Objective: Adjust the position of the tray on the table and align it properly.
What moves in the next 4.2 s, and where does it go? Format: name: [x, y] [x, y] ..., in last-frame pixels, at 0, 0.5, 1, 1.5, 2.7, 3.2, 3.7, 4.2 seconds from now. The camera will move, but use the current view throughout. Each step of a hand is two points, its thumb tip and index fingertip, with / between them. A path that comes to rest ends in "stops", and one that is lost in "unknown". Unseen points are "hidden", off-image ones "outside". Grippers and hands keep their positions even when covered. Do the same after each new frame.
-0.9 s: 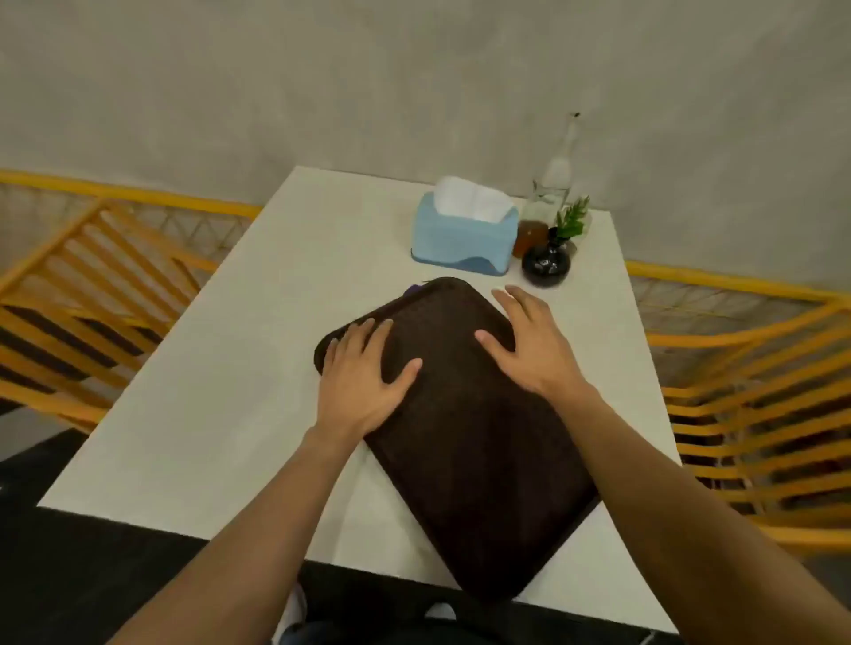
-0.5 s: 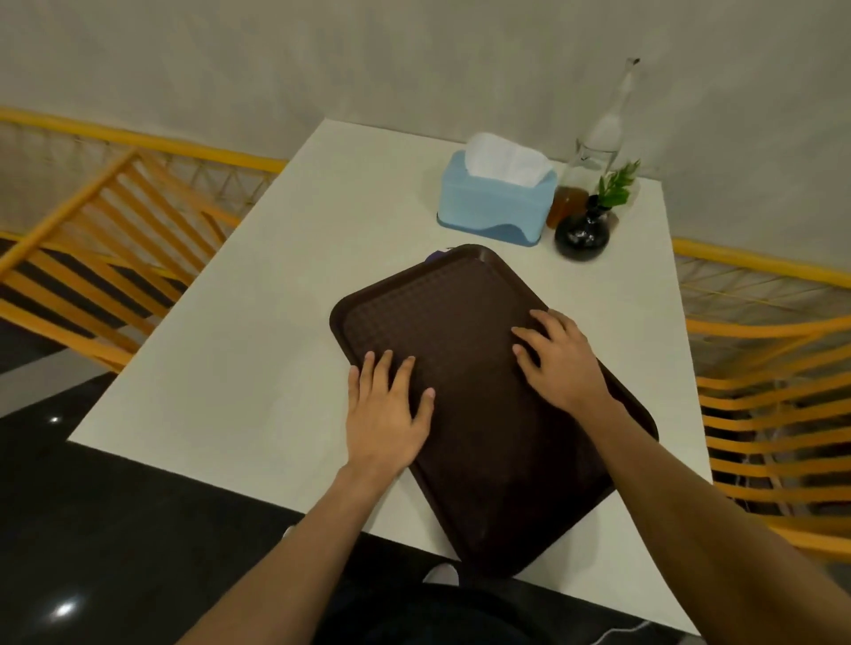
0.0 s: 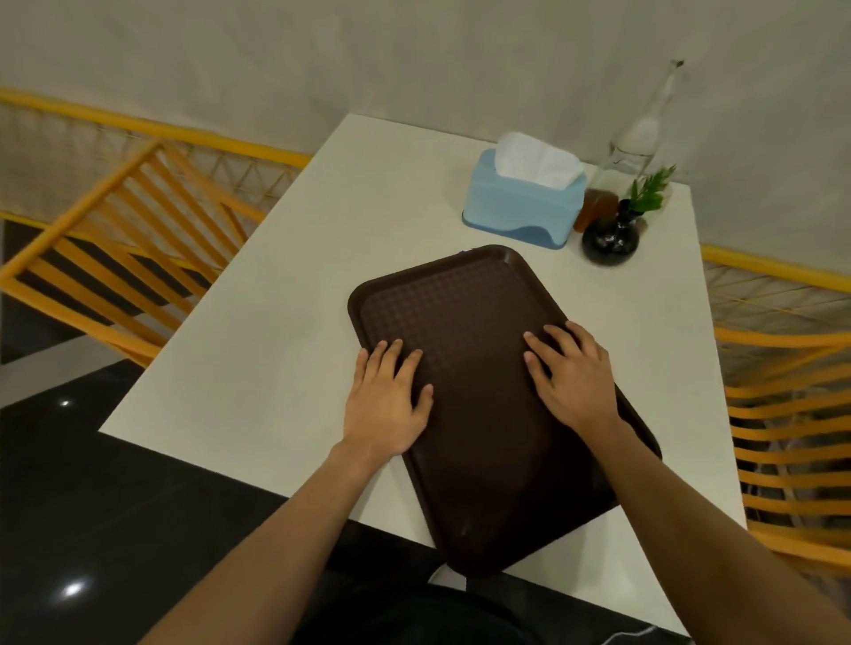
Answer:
dark brown plastic tray: [489, 396] [400, 356] [382, 342] [357, 321] [327, 303] [331, 291] stops
left hand: [429, 382]/[415, 349] [304, 338]/[295, 301] [282, 314]/[280, 287] [262, 288]/[261, 264] [243, 291]/[230, 249] [250, 283]/[236, 241] stops
right hand: [533, 354]/[533, 340] [454, 335]/[470, 319] [468, 335]/[485, 314] [439, 316]/[460, 295] [375, 315]/[423, 295] [375, 303]/[421, 283] stops

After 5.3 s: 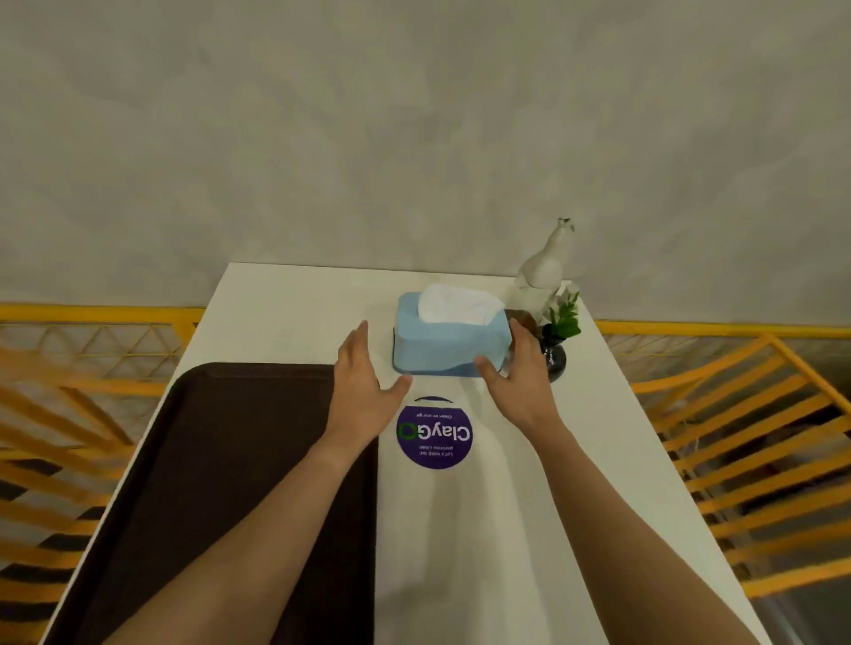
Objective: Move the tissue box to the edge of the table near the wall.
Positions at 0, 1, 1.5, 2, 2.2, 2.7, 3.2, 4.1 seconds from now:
light blue tissue box: [452, 334] [443, 319] [336, 295] [268, 281] [265, 276] [265, 275] [274, 263] [269, 261]
left hand: [410, 376]/[362, 323] [424, 343]/[396, 312] [308, 315]/[280, 282] [229, 299]/[210, 268] [233, 298]/[214, 266] [234, 298]/[214, 266] [235, 290]/[219, 253] [233, 293]/[204, 246]
right hand: [478, 352]/[504, 317] [466, 355]/[504, 314] [359, 323]/[391, 288] [285, 306]/[322, 275] [281, 296]/[312, 271] [280, 298]/[312, 270] [291, 287]/[318, 270] [289, 291]/[316, 264]

